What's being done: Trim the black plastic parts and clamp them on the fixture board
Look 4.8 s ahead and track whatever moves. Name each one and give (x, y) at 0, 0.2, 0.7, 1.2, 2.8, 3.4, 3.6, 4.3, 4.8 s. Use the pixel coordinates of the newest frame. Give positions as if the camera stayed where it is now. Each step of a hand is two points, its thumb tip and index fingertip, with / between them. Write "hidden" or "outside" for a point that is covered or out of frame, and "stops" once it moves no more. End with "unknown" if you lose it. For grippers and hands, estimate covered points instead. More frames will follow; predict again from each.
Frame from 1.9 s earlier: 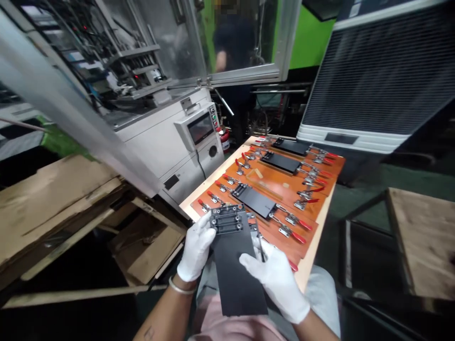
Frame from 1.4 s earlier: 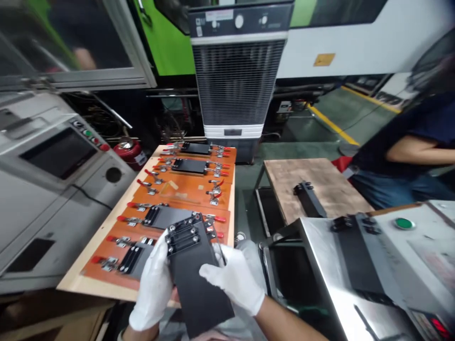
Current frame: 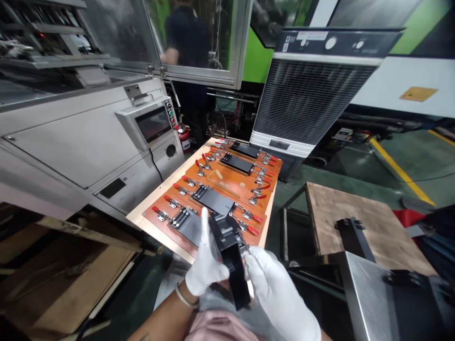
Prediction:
black plastic housing: (231, 256) (230, 268) (208, 242) (203, 246) (230, 260) (233, 262) stops
thin metal trimming tool: (245, 254) (246, 261) (250, 282) (266, 284) (269, 281) (269, 283) (267, 287) (268, 286) (261, 276)
left hand: (225, 272)/(202, 210) (231, 284)/(200, 217) (225, 265)/(177, 220) (217, 273)/(172, 221) (203, 231)/(209, 207) (212, 234)/(209, 231) (206, 232)/(201, 218) (212, 236)/(197, 230) (222, 243)/(210, 222)
right hand: (249, 258)/(238, 258) (250, 265)/(238, 267) (247, 287)/(243, 302) (264, 287)/(262, 302) (246, 293)/(245, 266) (246, 291)/(246, 266) (244, 290)/(243, 268) (248, 291)/(246, 265) (259, 283)/(249, 270)

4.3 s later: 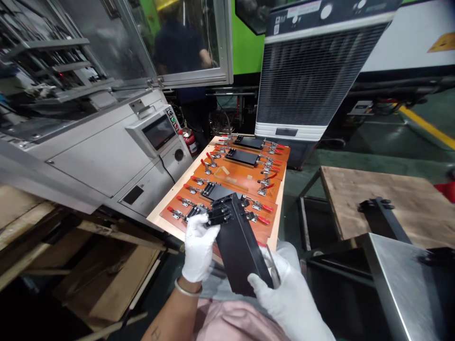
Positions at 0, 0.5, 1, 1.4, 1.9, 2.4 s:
thin metal trimming tool: (274, 265) (263, 255) (229, 232) (231, 234) (232, 239) (228, 239)
left hand: (217, 225)/(204, 220) (226, 229)/(214, 212) (226, 234)/(221, 219) (229, 237)/(230, 224) (230, 241)/(231, 223) (228, 237)/(226, 220)
right hand: (255, 270)/(251, 248) (261, 260)/(252, 250) (245, 247)/(241, 246) (241, 244)/(246, 255) (234, 246)/(228, 237) (233, 241)/(224, 233)

